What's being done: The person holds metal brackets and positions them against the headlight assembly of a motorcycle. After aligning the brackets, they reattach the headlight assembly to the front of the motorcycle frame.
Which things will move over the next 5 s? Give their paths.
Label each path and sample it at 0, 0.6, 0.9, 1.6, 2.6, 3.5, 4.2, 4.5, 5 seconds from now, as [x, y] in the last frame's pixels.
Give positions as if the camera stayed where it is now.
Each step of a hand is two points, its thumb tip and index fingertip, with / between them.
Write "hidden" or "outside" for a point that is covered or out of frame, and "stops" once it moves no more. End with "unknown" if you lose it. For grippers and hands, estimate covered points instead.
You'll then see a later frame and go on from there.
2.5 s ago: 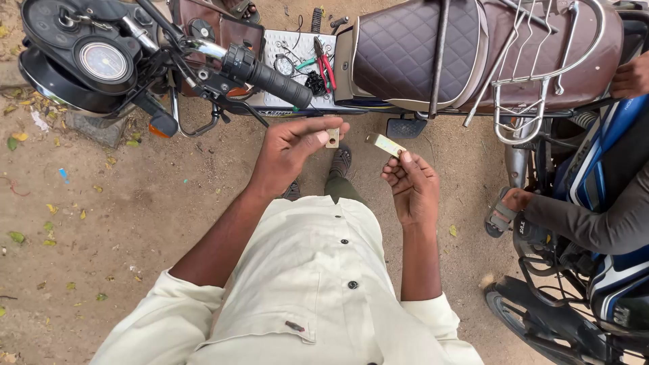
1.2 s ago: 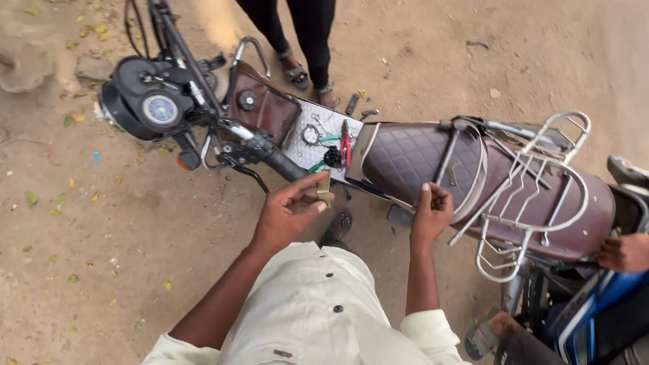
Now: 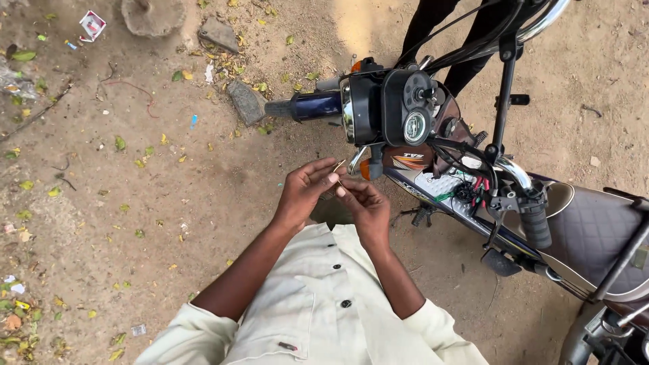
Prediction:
brass-coloured metal bracket: [339, 170] [333, 87] [330, 53] [349, 56] [360, 60] [349, 69] [356, 74] [358, 76] [360, 83]
left hand: [334, 176]/[335, 159] [316, 66]/[328, 34] [323, 57]/[344, 44] [338, 49]/[354, 51] [342, 64]/[346, 60] [345, 54]/[353, 52] [349, 57]/[350, 54] [346, 57]/[348, 59] [352, 58]/[341, 61]
right hand: [343, 193]/[344, 184] [346, 92]/[348, 88] [340, 71]/[349, 66] [346, 65]/[360, 57] [350, 69]/[362, 67] [338, 75]/[350, 74] [343, 77]/[356, 79] [344, 79]/[357, 81] [346, 86]/[359, 88]

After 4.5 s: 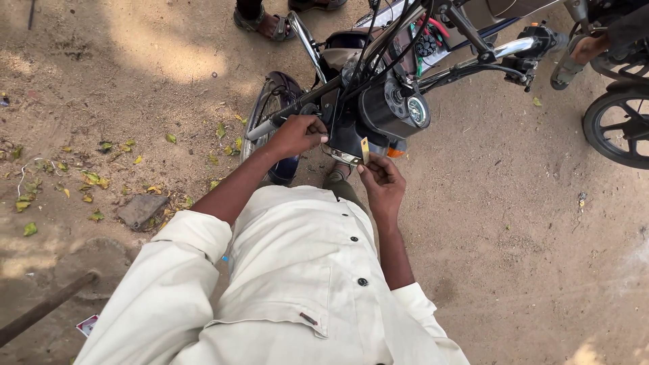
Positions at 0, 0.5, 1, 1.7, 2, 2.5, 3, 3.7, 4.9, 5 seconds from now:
brass-coloured metal bracket: [365, 151] [370, 152] [383, 175] [331, 161] [312, 139] [327, 146] [380, 182] [543, 196] outside outside
black headlight with chrome rim: [349, 140] [349, 140] [349, 140] [349, 140] [349, 140] [337, 139] [314, 123] stops
left hand: [325, 140]/[322, 135] [322, 128]/[314, 139] [295, 121]/[306, 135] [326, 158]/[327, 161] [308, 140]/[307, 145] [323, 143]/[322, 148] [382, 179]/[379, 181] [513, 191]/[509, 187] [541, 19]/[533, 20] [531, 16]/[523, 16]
right hand: [361, 168]/[368, 155] [366, 168]/[374, 156] [390, 171]/[387, 160] [334, 167]/[336, 149] [378, 148]/[377, 149] [377, 149]/[361, 137] [379, 200]/[393, 178] [546, 208]/[545, 199] outside outside

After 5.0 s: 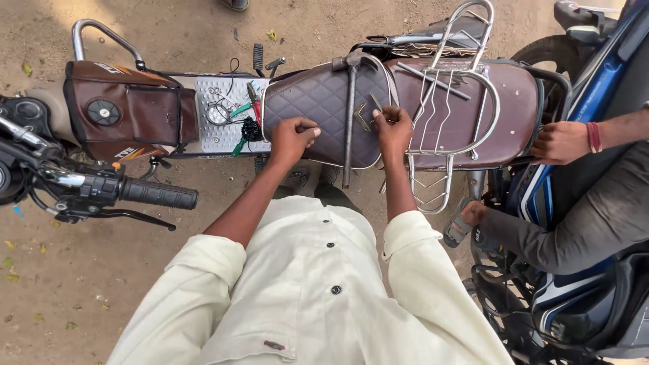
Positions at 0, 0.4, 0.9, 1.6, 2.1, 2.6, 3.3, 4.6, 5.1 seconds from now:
brass-coloured metal bracket: [376, 104] [379, 95] [396, 89] [147, 213] outside outside [10, 117] [20, 113] [15, 112]
left hand: [318, 128]/[315, 125] [334, 104]/[332, 98] [327, 120]/[323, 120] [162, 286]/[160, 288] outside outside [16, 104]/[29, 102] [52, 115]/[74, 124] [35, 114]/[54, 122]
right hand: [377, 110]/[385, 108] [379, 104]/[385, 102] [395, 97]/[399, 100] [155, 227]/[157, 216] outside outside [10, 127]/[10, 112] [17, 120]/[25, 110] [17, 119]/[17, 106]

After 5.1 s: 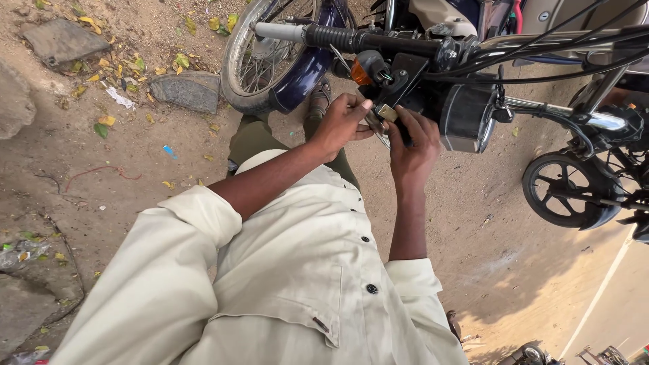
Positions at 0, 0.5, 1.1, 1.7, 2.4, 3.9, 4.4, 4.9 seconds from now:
brass-coloured metal bracket: [386, 114] [386, 111] [364, 104] [370, 120] [382, 127] hidden hidden hidden
black headlight with chrome rim: [400, 119] [406, 117] [390, 120] [377, 136] [374, 138] [362, 140] [368, 140] [373, 141]
left hand: [367, 103]/[365, 106] [379, 109]/[375, 110] [365, 107]/[362, 106] [367, 128]/[374, 122] [382, 131]/[383, 120] [383, 138]/[385, 131] [389, 142]/[395, 133] [395, 145]/[398, 138]
right hand: [388, 123]/[400, 109] [384, 123]/[397, 110] [380, 147]/[397, 139] [376, 165]/[394, 151] [398, 176]/[400, 158] [386, 167]/[385, 136] [392, 170]/[390, 136] [395, 166]/[390, 135]

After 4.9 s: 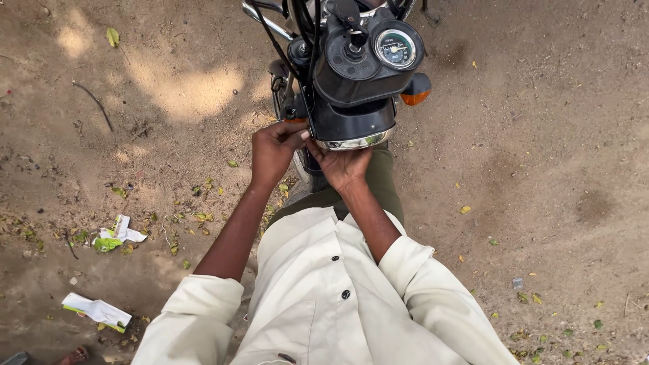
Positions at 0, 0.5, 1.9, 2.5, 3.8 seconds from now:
black headlight with chrome rim: [353, 125] [362, 121] [334, 145] [333, 131] [370, 119]
left hand: [305, 134]/[305, 126] [314, 140]/[315, 132] [325, 143]/[325, 132] [330, 139]/[329, 127] [321, 148]/[325, 137]
right hand: [368, 128]/[334, 116] [375, 125]/[335, 118] [380, 154]/[359, 138] [376, 141]/[361, 133] [409, 120]/[388, 111]

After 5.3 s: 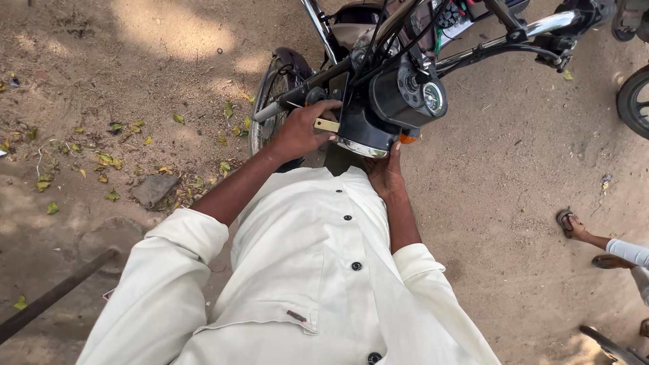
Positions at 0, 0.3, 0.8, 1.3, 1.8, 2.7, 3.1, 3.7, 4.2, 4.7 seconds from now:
brass-coloured metal bracket: [327, 126] [317, 126] [313, 124] [312, 123] [313, 123] [311, 124] [311, 124] hidden hidden hidden
black headlight with chrome rim: [365, 133] [359, 138] [353, 117] [352, 114] [351, 112] [359, 126] [346, 137] [348, 146] [373, 132] [390, 113]
left hand: [334, 138]/[340, 102] [320, 136]/[329, 102] [323, 136]/[323, 122] [323, 133]/[325, 119] [325, 130]/[324, 120] [348, 138]/[335, 124] [335, 141]/[321, 123] [345, 135]/[327, 118] [367, 125]/[340, 109] [389, 117]/[353, 97]
right hand: [400, 144]/[376, 136] [384, 150]/[389, 160] [328, 140]/[331, 121] [328, 137]/[332, 121] [328, 137]/[331, 120] [379, 135]/[389, 116] [365, 145]/[383, 128] [376, 138]/[371, 144] [401, 127]/[394, 130] [420, 124]/[414, 122]

